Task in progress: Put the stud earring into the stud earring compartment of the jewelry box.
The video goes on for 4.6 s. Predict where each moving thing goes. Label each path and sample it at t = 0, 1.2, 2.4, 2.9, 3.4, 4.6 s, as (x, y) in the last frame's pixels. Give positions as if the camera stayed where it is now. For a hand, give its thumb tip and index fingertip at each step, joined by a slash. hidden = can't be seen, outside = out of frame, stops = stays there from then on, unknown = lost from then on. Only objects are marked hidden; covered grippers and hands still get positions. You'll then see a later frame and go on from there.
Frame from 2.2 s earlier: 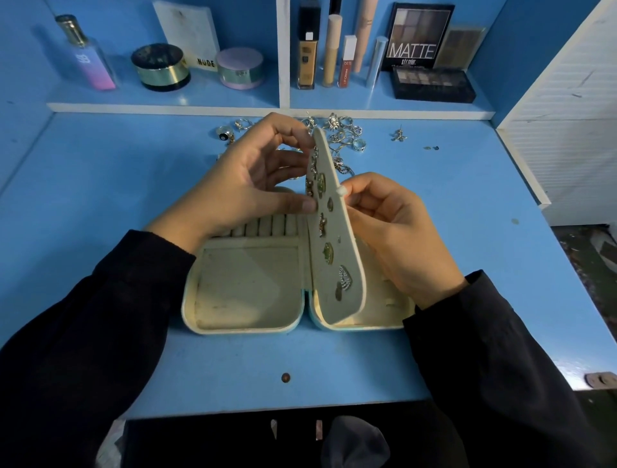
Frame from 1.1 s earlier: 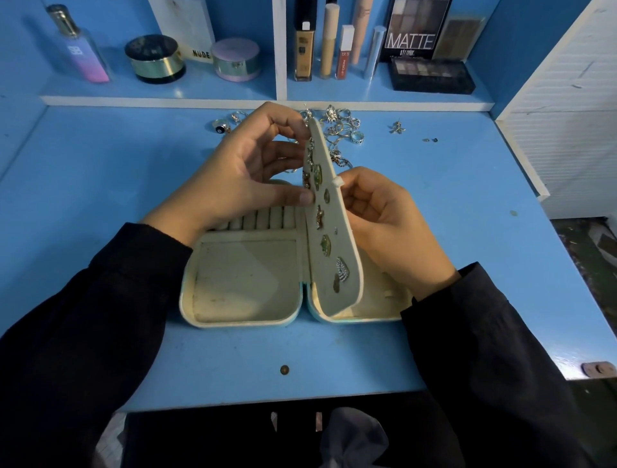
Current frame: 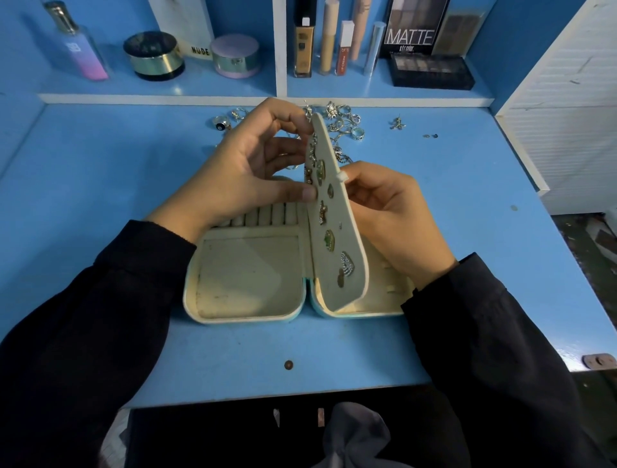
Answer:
hinged cream earring panel of the jewelry box: (335, 212) (367, 241) (362, 245) stops
silver flower-shaped stud earring: (397, 124) (397, 124) (397, 124) (404, 124) (404, 125) (409, 127)
small earring back: (435, 136) (435, 136) (435, 136) (438, 134) (438, 133) (446, 123)
left hand: (316, 195)/(310, 130) (350, 207)/(373, 167) (395, 118)/(398, 112) (395, 123)/(397, 124) (400, 118)/(401, 116) (408, 118)/(409, 121)
right hand: (325, 196)/(325, 188) (399, 199)/(395, 181) (445, 139)/(440, 131) (444, 139)/(438, 138) (445, 138)/(437, 136) (451, 128)/(444, 130)

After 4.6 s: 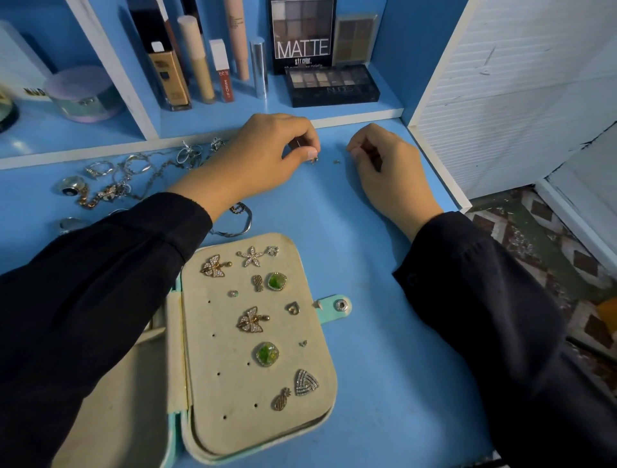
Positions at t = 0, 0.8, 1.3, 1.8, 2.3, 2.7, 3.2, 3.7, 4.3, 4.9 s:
hinged cream earring panel of the jewelry box: (256, 338) (256, 338) (256, 338) (256, 338) (246, 349) (240, 348) (234, 355) (210, 358) (189, 341) (175, 341)
silver flower-shaped stud earring: (313, 156) (281, 164) (264, 258) (237, 414) (231, 443) (233, 441) (233, 436) outside outside outside
small earring back: (350, 150) (349, 173) hidden hidden hidden hidden hidden hidden hidden hidden
left hand: (310, 146)/(313, 148) (274, 157)/(278, 154) (229, 257)/(236, 254) (227, 382)/(243, 394) (216, 398)/(237, 416) (214, 397)/(236, 408) (220, 397)/(225, 395) (230, 459)/(211, 418) (196, 464)/(181, 425) outside/(171, 452)
right hand: (360, 151)/(353, 154) (355, 176)/(347, 170) (333, 283)/(334, 282) (330, 334)/(323, 344) (324, 328)/(310, 342) (313, 324)/(303, 334) (308, 332)/(296, 339) (271, 337)/(254, 350) (228, 363)/(222, 365) (214, 423)/(212, 420)

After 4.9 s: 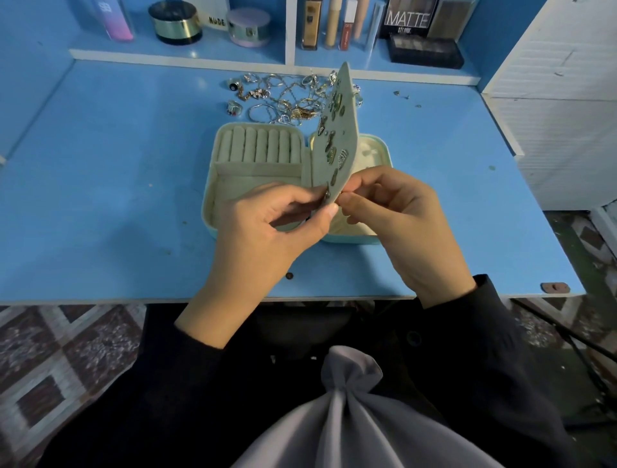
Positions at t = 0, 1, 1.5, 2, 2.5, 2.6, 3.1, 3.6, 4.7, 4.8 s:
hinged cream earring panel of the jewelry box: (335, 138) (334, 138) (334, 138) (333, 137) (336, 138) (339, 138) (359, 161) (358, 181) stops
silver flower-shaped stud earring: (326, 194) (325, 195) (325, 195) (324, 195) (326, 194) (329, 194) (354, 212) stops
left hand: (330, 207)/(326, 190) (330, 208)/(325, 187) (330, 209)/(327, 189) (329, 210)/(327, 189) (332, 212)/(328, 191) (338, 211)/(330, 191) (364, 217)/(358, 174) (357, 221)/(359, 180) (389, 90)/(391, 83) (394, 87)/(395, 79)
right hand: (341, 197)/(342, 193) (339, 198)/(342, 196) (335, 198)/(337, 194) (334, 198)/(334, 194) (358, 180)/(357, 166) (370, 168)/(368, 140) (395, 191)/(398, 157) (395, 225)/(398, 190) (433, 115)/(432, 107) (429, 110)/(428, 104)

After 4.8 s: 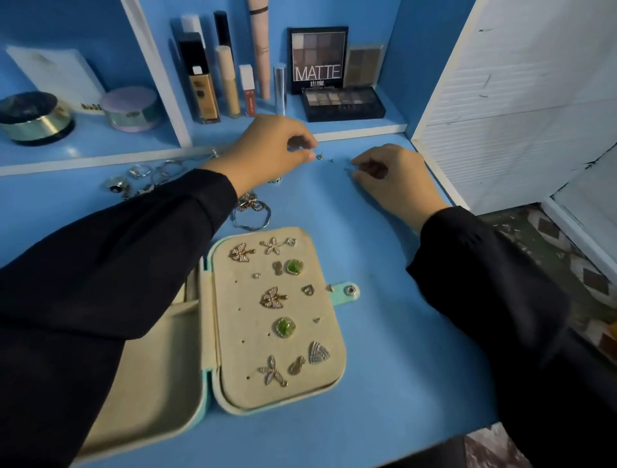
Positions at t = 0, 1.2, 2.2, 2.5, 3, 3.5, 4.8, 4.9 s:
small heart-shaped stud earring: (319, 156) (323, 150) (317, 152) (298, 167) hidden hidden (259, 334) (259, 332)
small earring back: (346, 170) (348, 166) (361, 158) (347, 180) hidden hidden hidden hidden
left hand: (313, 154)/(314, 144) (317, 150)/(320, 151) (311, 144)/(313, 150) (297, 158)/(293, 163) (263, 265)/(262, 272) (256, 328)/(248, 351) (251, 325)/(263, 323) (252, 327)/(264, 323)
right hand: (357, 173)/(356, 165) (357, 167)/(350, 167) (364, 161)/(362, 158) (349, 179)/(351, 177) (348, 262)/(345, 267) (337, 289)/(333, 293) (333, 272)/(328, 275) (332, 272)/(327, 275)

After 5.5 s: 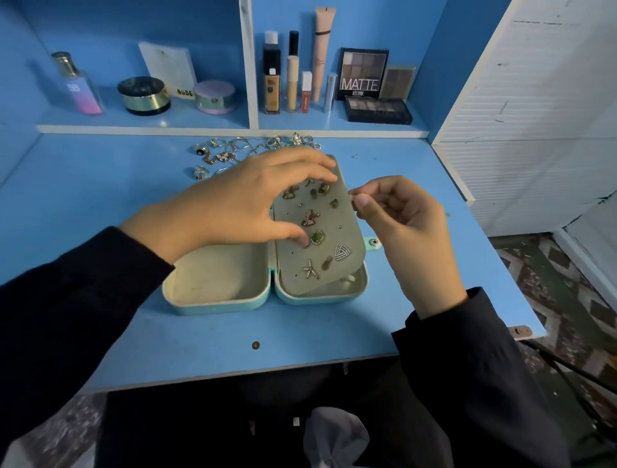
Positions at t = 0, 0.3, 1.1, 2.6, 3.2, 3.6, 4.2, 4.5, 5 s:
hinged cream earring panel of the jewelry box: (319, 227) (313, 223) (283, 223) (281, 225) (282, 225) (282, 225) (282, 220) (286, 214) (309, 215)
left hand: (310, 238)/(333, 178) (305, 236)/(339, 170) (279, 223)/(272, 156) (278, 220)/(265, 154) (279, 221)/(266, 155) (279, 221)/(266, 155) (281, 221)/(275, 146) (286, 226)/(281, 137) (302, 236)/(309, 148)
right hand: (360, 198)/(358, 201) (355, 196)/(351, 197) (301, 239)/(301, 233) (290, 242)/(289, 242) (290, 243)/(286, 242) (290, 244)/(288, 242) (289, 240)/(286, 228) (303, 206)/(301, 167) (332, 192)/(318, 176)

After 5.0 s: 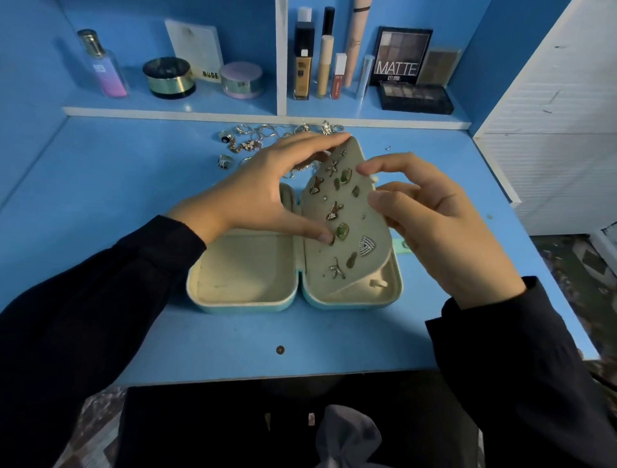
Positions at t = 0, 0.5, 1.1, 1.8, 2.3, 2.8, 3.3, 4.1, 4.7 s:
hinged cream earring panel of the jewelry box: (344, 216) (353, 243) (353, 246) (353, 244) (353, 244) (353, 244) (353, 244) (353, 244) (353, 235)
tiny silver stud earring: (388, 148) (388, 148) (388, 148) (389, 147) (391, 147) (370, 161) (330, 235) (326, 280) (330, 282)
left hand: (334, 237)/(345, 141) (344, 250)/(371, 183) (349, 242)/(369, 189) (390, 145)/(388, 138) (389, 141)/(387, 144) (366, 158)/(368, 159) (327, 232)/(333, 235) (317, 272)/(325, 281) (327, 270)/(323, 277)
right hand: (373, 192)/(358, 174) (386, 235)/(382, 211) (392, 232)/(387, 216) (415, 150)/(412, 144) (423, 150)/(413, 152) (418, 174)/(408, 173) (401, 227)/(397, 233) (402, 244)/(398, 249) (408, 228)/(401, 233)

